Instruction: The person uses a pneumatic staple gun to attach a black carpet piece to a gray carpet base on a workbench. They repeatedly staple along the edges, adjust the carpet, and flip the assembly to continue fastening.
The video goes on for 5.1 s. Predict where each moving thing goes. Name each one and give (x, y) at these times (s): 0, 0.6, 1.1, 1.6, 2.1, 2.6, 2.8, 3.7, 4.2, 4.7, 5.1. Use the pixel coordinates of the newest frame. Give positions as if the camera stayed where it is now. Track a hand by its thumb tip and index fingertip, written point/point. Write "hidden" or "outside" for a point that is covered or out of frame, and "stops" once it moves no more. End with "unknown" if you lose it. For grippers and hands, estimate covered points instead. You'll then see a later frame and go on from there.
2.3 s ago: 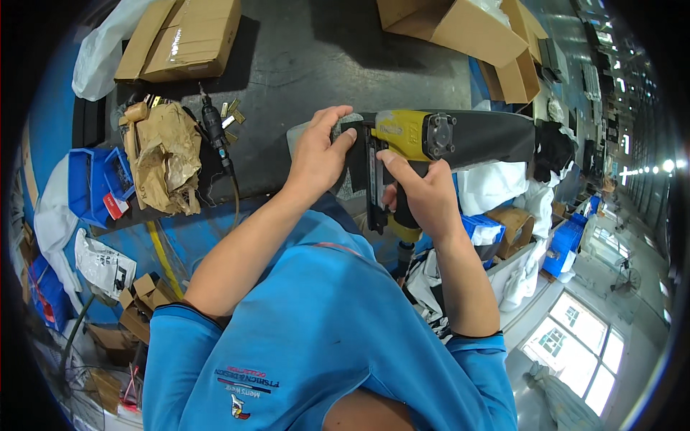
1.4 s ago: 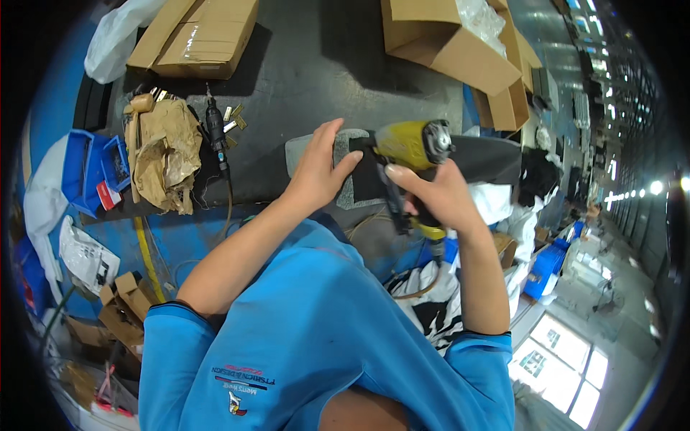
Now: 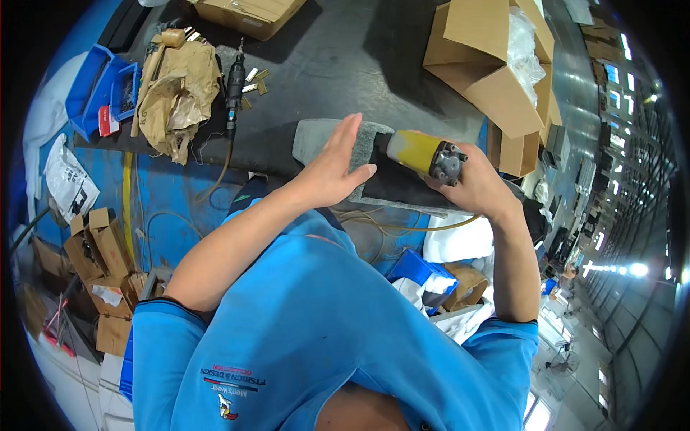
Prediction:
yellow pneumatic staple gun: (423, 156) (417, 181) (411, 190) (409, 215) (403, 220) (459, 212) (446, 226) (418, 194) (416, 208) (443, 259) (449, 264)
long black and gray carpeted panel: (415, 183) (435, 165) (427, 163) (424, 170) (422, 171) (432, 174) (439, 178) (456, 184) (439, 176) (446, 184) (465, 182)
left hand: (371, 169)/(357, 115) (369, 169)/(356, 116) (359, 195)/(352, 118) (358, 164)/(352, 119) (359, 165)/(352, 119) (354, 207)/(382, 161) (348, 203)/(381, 162) (353, 201)/(377, 164) (355, 204)/(386, 161) (356, 198)/(375, 166) (463, 225)/(471, 218)
right hand: (432, 182)/(415, 144) (426, 195)/(405, 154) (424, 205)/(399, 171) (418, 227)/(397, 186) (414, 233)/(393, 190) (450, 220)/(440, 223) (438, 228)/(427, 234) (398, 200)/(393, 201) (395, 214)/(388, 220) (427, 269)/(426, 268) (443, 270)/(437, 264)

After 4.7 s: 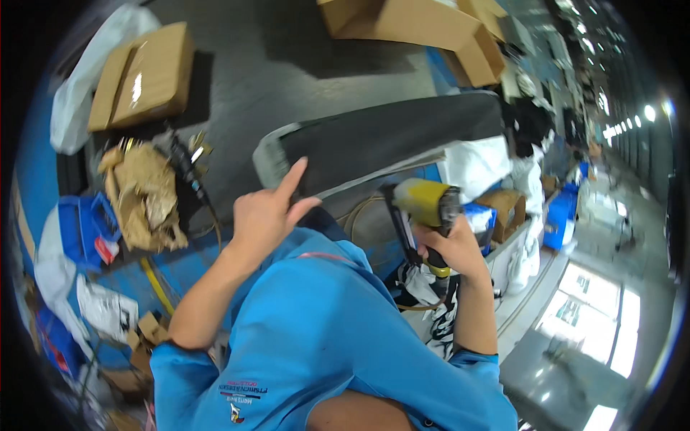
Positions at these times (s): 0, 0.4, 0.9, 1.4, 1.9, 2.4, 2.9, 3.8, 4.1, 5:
yellow pneumatic staple gun: (426, 212) (455, 207) (486, 199) (495, 182) (496, 129) (492, 112) (489, 112) (519, 133) (516, 130) (519, 136)
long black and gray carpeted panel: (386, 138) (414, 121) (445, 112) (443, 118) (465, 114) (462, 115) (462, 117) (446, 121) (436, 123) (437, 123)
left hand: (310, 202)/(306, 165) (441, 163)/(445, 152) (480, 119)/(482, 114) (484, 122)/(487, 118) (484, 127)/(489, 120) (483, 128)/(487, 121) (485, 132)/(489, 123) (490, 134)/(494, 126) (489, 134)/(494, 126) (486, 144)/(488, 138)
right hand: (413, 232)/(414, 230) (451, 217)/(444, 213) (481, 199)/(478, 205) (492, 182)/(489, 189) (495, 133)/(487, 134) (491, 123)/(483, 110) (488, 129)/(480, 112) (521, 142)/(515, 120) (523, 137)/(510, 117) (515, 140)/(512, 145)

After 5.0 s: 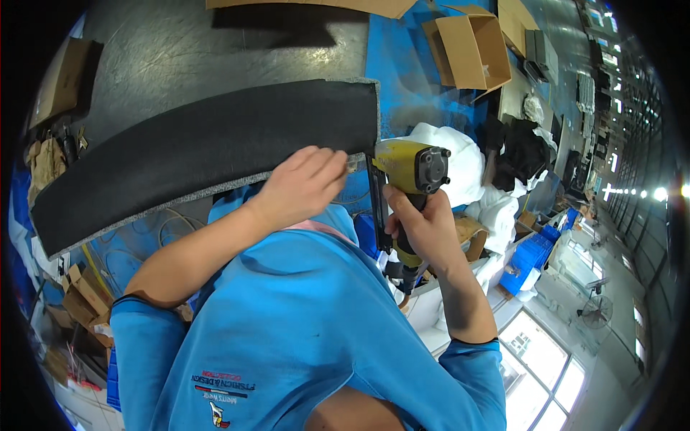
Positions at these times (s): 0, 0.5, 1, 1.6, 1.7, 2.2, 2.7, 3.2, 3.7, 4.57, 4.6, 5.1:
yellow pneumatic staple gun: (410, 181) (398, 185) (442, 142) (418, 114) (426, 120) (438, 123) (408, 168) (401, 141) (400, 142) (411, 173) (410, 173) (395, 173)
long black and gray carpeted panel: (197, 149) (194, 151) (195, 148) (192, 150) (192, 150) (192, 150) (201, 148) (192, 148) (189, 151) (189, 147) (188, 151) (151, 164)
left hand: (329, 182)/(335, 173) (323, 181)/(325, 173) (337, 175)/(355, 158) (339, 172)/(356, 158) (339, 173)/(356, 159) (339, 173)/(357, 149) (330, 163)/(349, 117) (329, 166)/(340, 122) (330, 163)/(344, 122) (221, 189)/(228, 168) (195, 196)/(199, 176) (111, 226)/(114, 209)
right hand: (390, 189)/(384, 197) (375, 197)/(369, 196) (440, 157)/(431, 120) (433, 138)/(406, 102) (435, 143)/(407, 108) (430, 151)/(425, 129) (387, 175)/(381, 168) (378, 153)/(372, 152) (375, 153)/(373, 159) (391, 175)/(386, 174) (389, 176)/(384, 173) (374, 172)/(378, 163)

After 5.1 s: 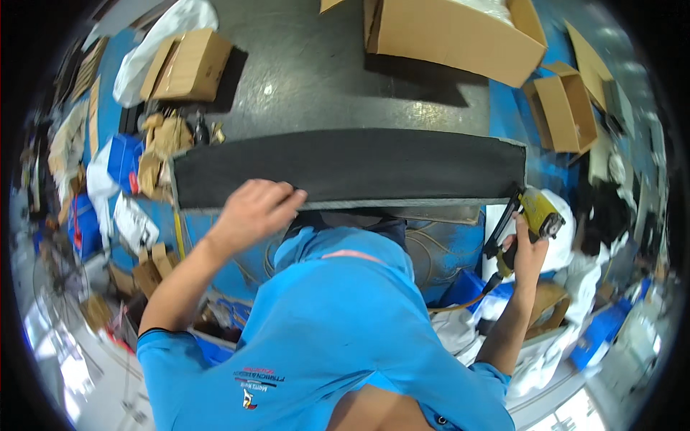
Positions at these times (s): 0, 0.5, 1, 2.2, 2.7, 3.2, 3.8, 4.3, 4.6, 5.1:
yellow pneumatic staple gun: (533, 220) (526, 227) (499, 240) (367, 249) (397, 269) (528, 195) (530, 182) (508, 180) (488, 183) (445, 175)
long black and gray carpeted panel: (354, 167) (340, 168) (334, 167) (327, 167) (328, 160) (390, 163) (389, 163) (381, 161) (376, 165) (363, 161)
left hand: (286, 207)/(302, 192) (304, 218)/(328, 200) (311, 217)/(338, 200) (305, 221)/(324, 207) (307, 155)/(322, 139) (383, 139)/(393, 134) (380, 144)/(393, 138) (381, 143)/(394, 139) (383, 143)/(394, 139) (365, 144)/(373, 137)
right hand: (520, 217)/(520, 212) (517, 217)/(512, 216) (486, 230)/(481, 233) (340, 252)/(346, 259) (374, 266)/(382, 262) (513, 189)/(509, 198) (516, 181)/(513, 186) (490, 178)/(489, 184) (468, 181)/(467, 184) (422, 176)/(423, 183)

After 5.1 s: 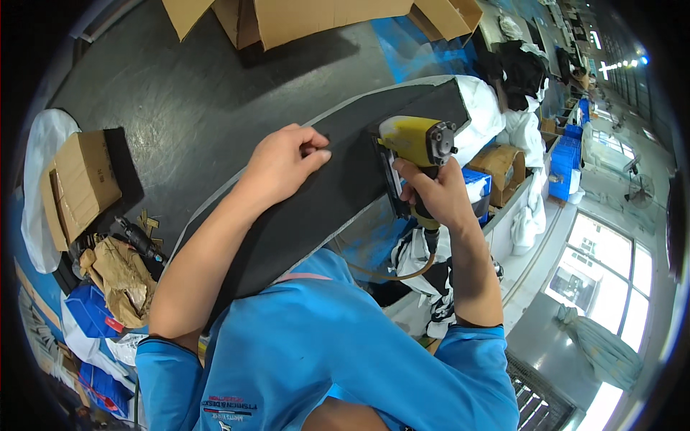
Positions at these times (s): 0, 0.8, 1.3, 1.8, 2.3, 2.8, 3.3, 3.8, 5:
yellow pneumatic staple gun: (415, 152) (356, 203) (312, 236) (269, 274) (383, 277) (483, 200) (480, 152) (481, 151) (455, 177)
long black and gray carpeted panel: (329, 175) (298, 189) (268, 202) (252, 213) (258, 224) (339, 178) (346, 156) (344, 156) (339, 170)
left hand: (323, 159)/(322, 145) (258, 208)/(256, 194) (216, 250)/(209, 233) (196, 269)/(185, 257) (189, 267)/(177, 263) (311, 193)/(307, 142) (411, 151)/(406, 94) (412, 154)/(409, 96) (391, 171)/(400, 106)
right hand: (398, 165)/(398, 167) (338, 223)/(340, 221) (293, 261)/(297, 256) (251, 297)/(254, 286) (360, 282)/(365, 272) (469, 198)/(469, 206) (470, 160)/(467, 161) (471, 161)/(471, 165) (445, 194)/(446, 198)

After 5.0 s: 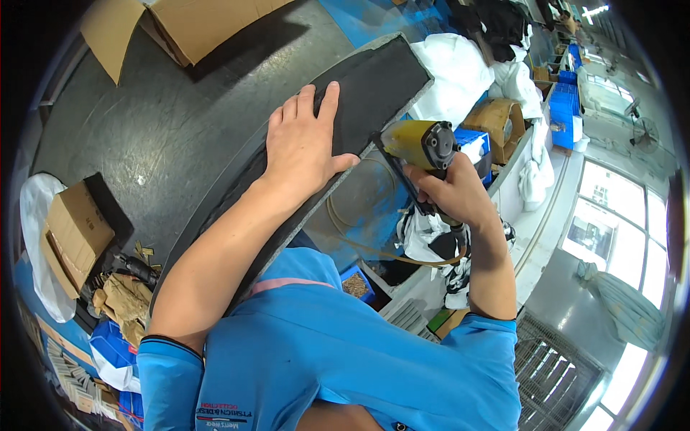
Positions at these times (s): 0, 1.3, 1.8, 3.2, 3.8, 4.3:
yellow pneumatic staple gun: (418, 152) (363, 221) (326, 275) (281, 316) (266, 334) (341, 307)
long black and gray carpeted panel: (282, 172) (265, 199) (237, 248) (223, 260) (211, 275) (201, 288)
left hand: (345, 159)/(334, 84) (214, 298)/(172, 240) (229, 297)/(169, 255) (229, 302)/(173, 259) unknown
right hand: (408, 174)/(414, 177) (343, 249)/(346, 231) (314, 295)/(315, 285) (274, 336)/(281, 331) (261, 355)/(266, 346) (322, 317)/(327, 308)

